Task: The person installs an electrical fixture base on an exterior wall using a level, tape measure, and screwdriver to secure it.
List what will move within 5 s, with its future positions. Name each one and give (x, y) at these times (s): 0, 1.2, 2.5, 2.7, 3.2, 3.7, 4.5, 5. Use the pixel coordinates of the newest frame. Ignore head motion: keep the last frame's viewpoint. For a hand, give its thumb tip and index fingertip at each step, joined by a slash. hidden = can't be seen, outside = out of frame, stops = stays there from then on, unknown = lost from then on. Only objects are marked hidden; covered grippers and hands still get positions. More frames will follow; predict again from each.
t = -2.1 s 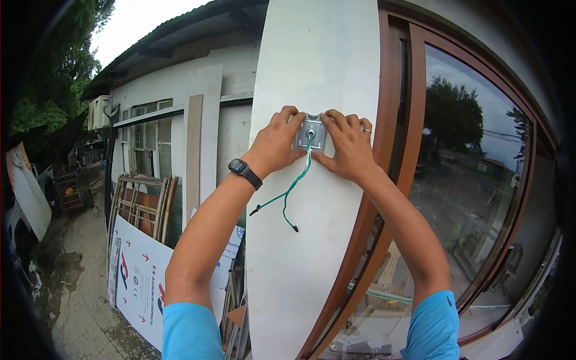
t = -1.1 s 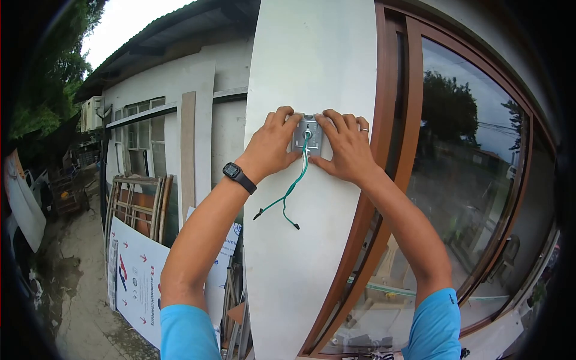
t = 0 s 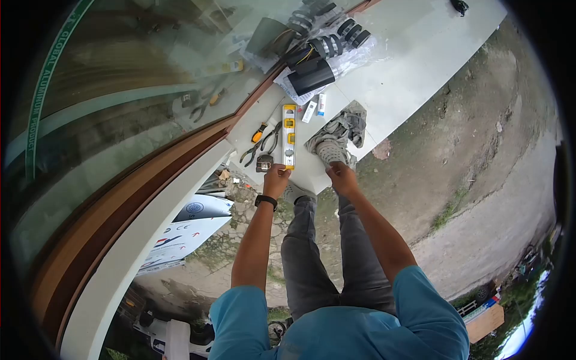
small plastic bag of screws: hidden (300, 136) (292, 136) (290, 134) (286, 130) (286, 134) (262, 128) (248, 124)
silver screw: hidden hidden hidden hidden hidden hidden (292, 122) (293, 146)
left hand: (290, 172)/(284, 168) (291, 138)/(290, 135) (282, 127)/(288, 132) (276, 127)/(281, 128) (280, 130)/(279, 129) (278, 131)/(277, 127) (252, 126)/(251, 123) (263, 136)/(259, 131)
right hand: (327, 171)/(331, 165) (294, 136)/(293, 135) (291, 128)/(293, 128) (292, 123)/(292, 125) (289, 126)/(286, 123) (287, 124)/(283, 124) (295, 121)/(293, 117) (311, 131)/(311, 126)

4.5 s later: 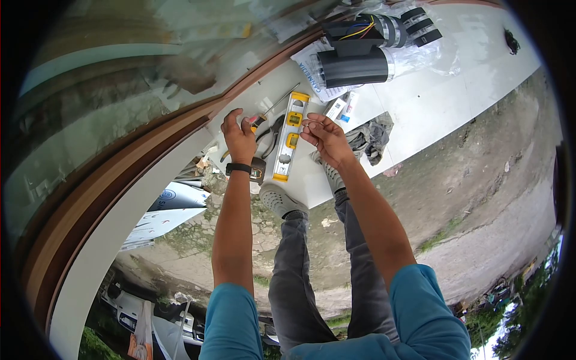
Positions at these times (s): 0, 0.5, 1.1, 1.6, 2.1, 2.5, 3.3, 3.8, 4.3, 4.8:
small plastic bag of screws: (259, 122) (240, 113) (240, 113) hidden hidden hidden hidden hidden hidden hidden
silver screw: (306, 125) (322, 203) hidden hidden hidden hidden hidden hidden hidden hidden
left hand: (245, 119)/(243, 115) (259, 137)/(253, 128) unknown
right hand: (312, 126)/(309, 118) (335, 147)/(335, 140) unknown

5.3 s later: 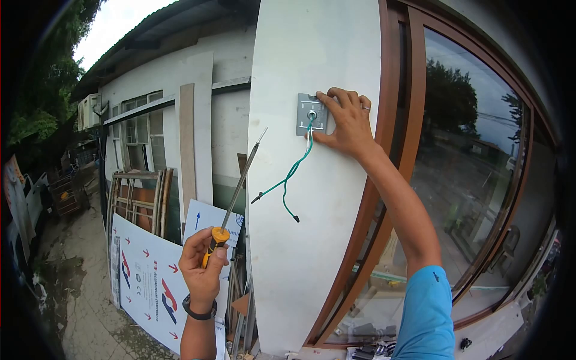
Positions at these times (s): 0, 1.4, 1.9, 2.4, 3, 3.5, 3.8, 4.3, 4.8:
yellow and black screwdriver: (223, 225) (246, 134) (264, 127) (284, 116) (324, 105) (326, 109) (309, 109) (315, 109) (324, 118)
silver screw: (264, 134) (300, 105) (318, 106) (326, 106) hidden hidden hidden hidden hidden
left hand: (220, 249)/(210, 229) (228, 154)/(229, 136) (247, 144)/(250, 126) (263, 131)/(268, 116) (293, 112)/(295, 106) (282, 115)/(308, 96) (284, 121)/(299, 97) (280, 125)/(291, 98) (292, 126)/(296, 108)
right hand: (316, 136)/(320, 97) (316, 134)/(320, 97) (317, 135)/(321, 97) (317, 135)/(321, 96) (316, 110)/(310, 100) (314, 106)/(309, 101) (315, 106)/(310, 102) (316, 105)/(315, 102) (319, 106)/(316, 105)

